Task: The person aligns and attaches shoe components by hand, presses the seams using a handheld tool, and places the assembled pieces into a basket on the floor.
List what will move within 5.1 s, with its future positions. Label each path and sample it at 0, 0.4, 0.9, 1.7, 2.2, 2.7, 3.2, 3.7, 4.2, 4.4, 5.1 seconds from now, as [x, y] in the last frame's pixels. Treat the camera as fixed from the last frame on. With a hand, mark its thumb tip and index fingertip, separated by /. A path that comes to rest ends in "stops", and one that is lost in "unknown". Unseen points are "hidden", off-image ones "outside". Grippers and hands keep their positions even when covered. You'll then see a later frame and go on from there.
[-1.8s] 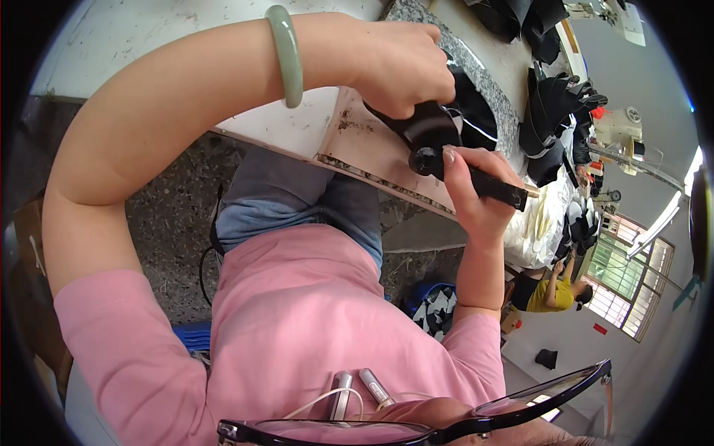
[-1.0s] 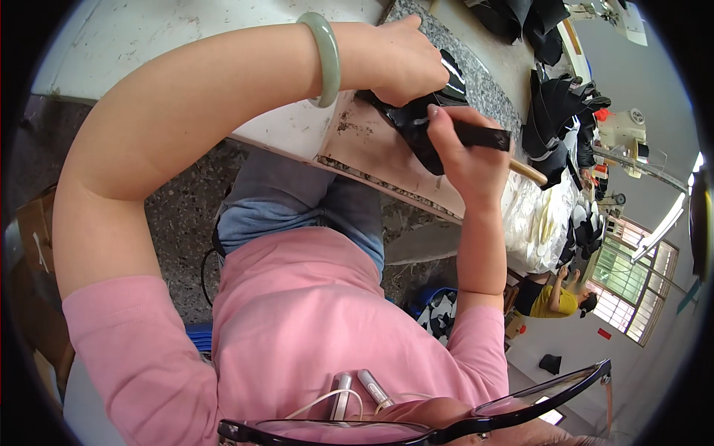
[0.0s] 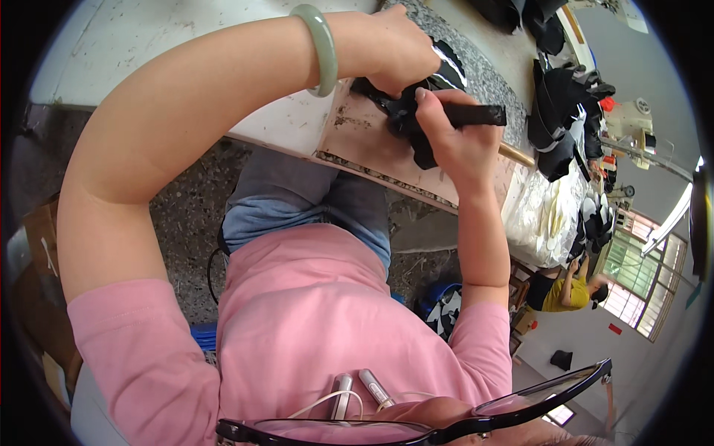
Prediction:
hammer with wooden handle: [469, 120] [479, 130] [477, 134] [503, 158] stops
black shoe upper with gray seam: [413, 98] [415, 104] [425, 95] [533, 183] [629, 186] [639, 137] [594, 127] [605, 120] [600, 127] [590, 125] hidden
left hand: [389, 92]/[398, 78] [393, 88]/[388, 78] [388, 89]/[387, 72] [473, 168]/[463, 137] [453, 5]/[449, 3] [407, 20]/[405, 22] [403, 37]/[400, 36] [407, 46]/[403, 43] [405, 52]/[401, 47] [411, 54]/[407, 49] [428, 64]/[424, 58]
right hand: [430, 98]/[431, 103] [438, 101]/[440, 107] [454, 113]/[451, 113] [484, 178]/[484, 152] [625, 206]/[624, 174] [624, 118]/[623, 121] [577, 122]/[576, 126] [578, 109]/[578, 108] [586, 120]/[584, 121] [573, 119]/[572, 116] [548, 123]/[566, 120]

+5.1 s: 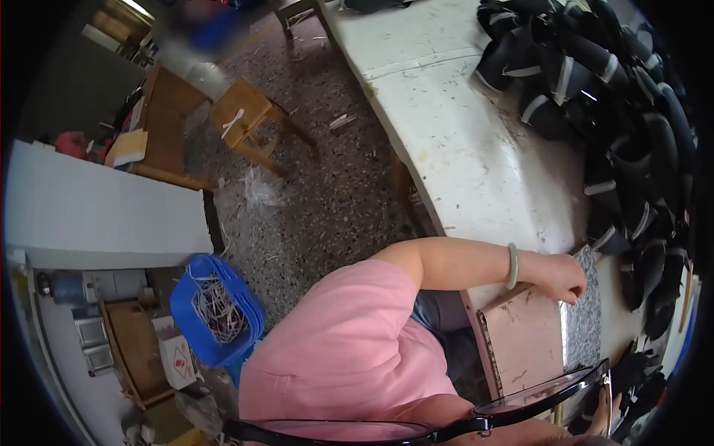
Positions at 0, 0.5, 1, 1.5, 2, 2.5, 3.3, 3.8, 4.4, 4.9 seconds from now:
black shoe upper with gray seam: hidden hidden hidden [614, 45] [636, 224] [555, 318] [544, 312] [536, 311] [538, 317] [539, 322]
left hand: [571, 304]/[573, 298] [573, 301]/[576, 296] [622, 145]/[629, 127] [615, 62]/[603, 39] [656, 189]/[650, 170] [519, 349]/[534, 337] [529, 339]/[543, 323] [535, 333]/[547, 319] [530, 343]/[541, 336] [528, 346]/[541, 340]
right hand: [606, 392]/[620, 397] [598, 396]/[620, 387] [582, 398]/[602, 394] [532, 355]/[553, 352] [536, 354]/[558, 351] [513, 361]/[531, 344] [524, 357]/[538, 351] [535, 357]/[542, 353] [531, 349]/[535, 345] [535, 353]/[535, 351]

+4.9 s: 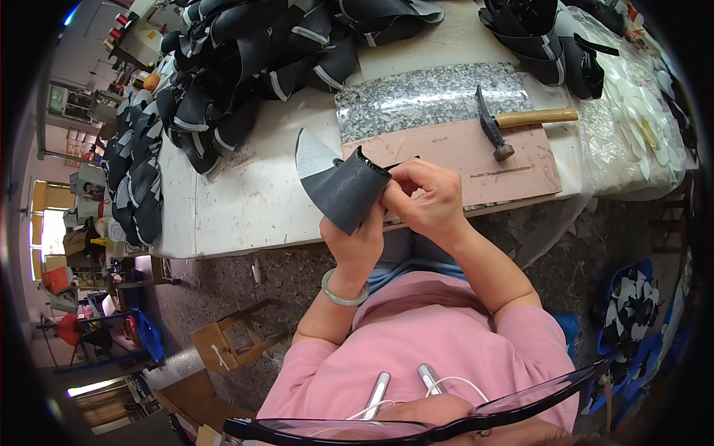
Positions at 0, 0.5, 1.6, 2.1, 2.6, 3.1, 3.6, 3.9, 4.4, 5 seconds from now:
black shoe upper with gray seam: [344, 185] [353, 175] [384, 161] [372, 174] [363, 214] [355, 198] [355, 198] [355, 199] [353, 203] [357, 208]
left hand: [377, 194]/[371, 179] [389, 182]/[383, 168] [414, 205]/[407, 164] [410, 230]/[400, 225] [358, 247]/[355, 225] [335, 235]/[331, 222] [333, 236]/[330, 231] [325, 232]/[324, 226] [331, 241]/[327, 233] [338, 242]/[334, 249]
right hand: [391, 184]/[391, 183] [401, 173]/[401, 169] [435, 186]/[449, 139] [427, 193]/[439, 167] [379, 230]/[373, 190] [351, 208]/[347, 198] [351, 219]/[350, 207] [352, 218]/[350, 207] [348, 222]/[348, 211] [356, 232]/[349, 220]

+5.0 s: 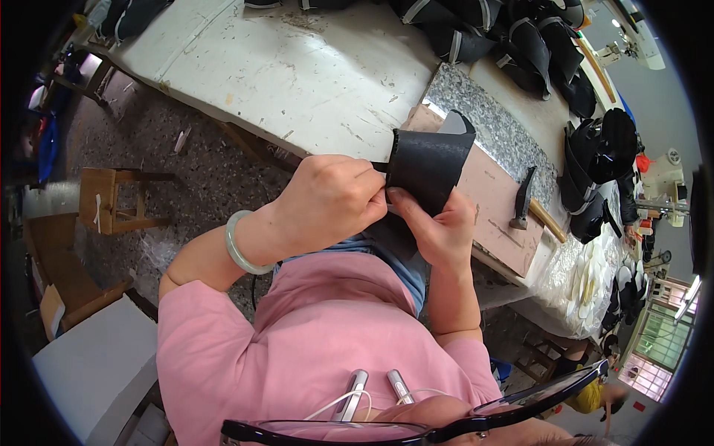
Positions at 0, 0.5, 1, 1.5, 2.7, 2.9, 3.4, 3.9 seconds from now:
left hand: [375, 191]/[367, 194] [374, 195]/[378, 192] [378, 199]/[377, 182] [375, 192]/[374, 187] [382, 191]/[385, 183] [385, 190]/[386, 183] [381, 193]/[387, 189] [386, 199]/[388, 190]
right hand: [398, 195]/[402, 178] [404, 198]/[409, 177] [404, 197]/[405, 181] [402, 199]/[404, 184] [413, 188]/[407, 176] [409, 189]/[405, 177] [424, 180]/[420, 166] [419, 186]/[417, 170]

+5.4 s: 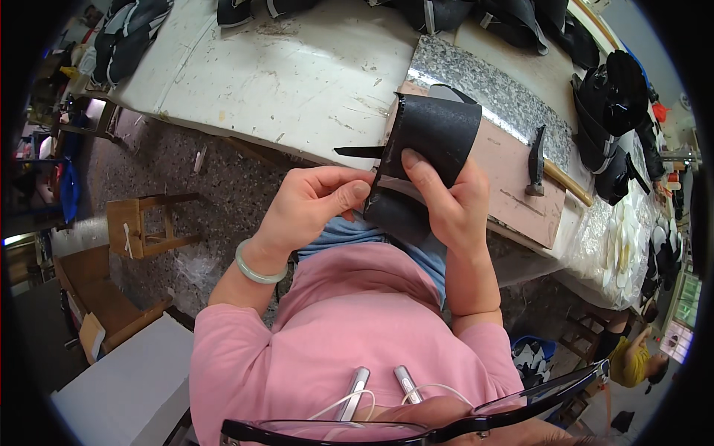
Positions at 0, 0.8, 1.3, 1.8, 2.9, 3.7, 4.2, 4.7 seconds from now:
hammer with wooden handle: [554, 173] [554, 173] [554, 173] [554, 173] [554, 173] [554, 173] [547, 172] [627, 225]
black shoe upper with gray seam: [424, 154] [421, 153] [414, 149] [430, 125] [432, 135] [490, 128] [508, 140] [504, 145]
left hand: [364, 189]/[369, 179] [374, 193]/[375, 195] [375, 159]/[377, 160] [378, 125]/[390, 127] [417, 136]/[419, 117] [470, 180]/[481, 173] [477, 165]/[494, 153] [471, 156]/[473, 140]
right hand: [412, 161]/[413, 144] [409, 158]/[408, 140] [426, 155]/[416, 156] [433, 164]/[439, 124] [451, 179]/[452, 139] [496, 163]/[496, 139] [551, 186]/[554, 160] [604, 231]/[636, 194]

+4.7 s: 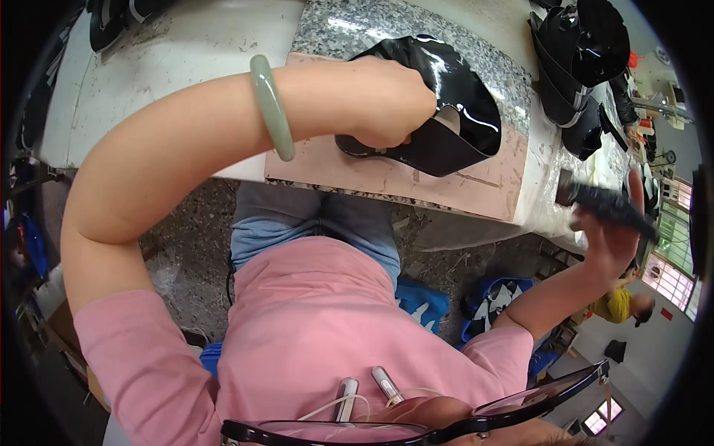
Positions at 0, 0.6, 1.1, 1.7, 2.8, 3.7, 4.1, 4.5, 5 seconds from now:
hammer with wooden handle: [608, 209] [544, 247] [424, 185] [340, 161] [311, 124] [384, 157] [394, 160] [353, 180] [352, 170]
black shoe upper with gray seam: [441, 109] [202, 221] [266, 186] [264, 186] [264, 187] [260, 177] stops
left hand: [395, 130]/[397, 107] [192, 199]/[190, 162] [291, 191]/[283, 163] [288, 191]/[280, 156] [264, 156]/[250, 181] [289, 193]/[275, 158] [289, 192]/[278, 162] [289, 189]/[280, 162] [293, 186]/[281, 159]
right hand: [579, 213]/[621, 170] [516, 268]/[540, 222] [386, 192]/[403, 157] [294, 169]/[322, 129] [272, 140]/[301, 93] [346, 164]/[371, 133] [338, 175]/[360, 141] [322, 176]/[342, 147] [320, 173]/[344, 145]

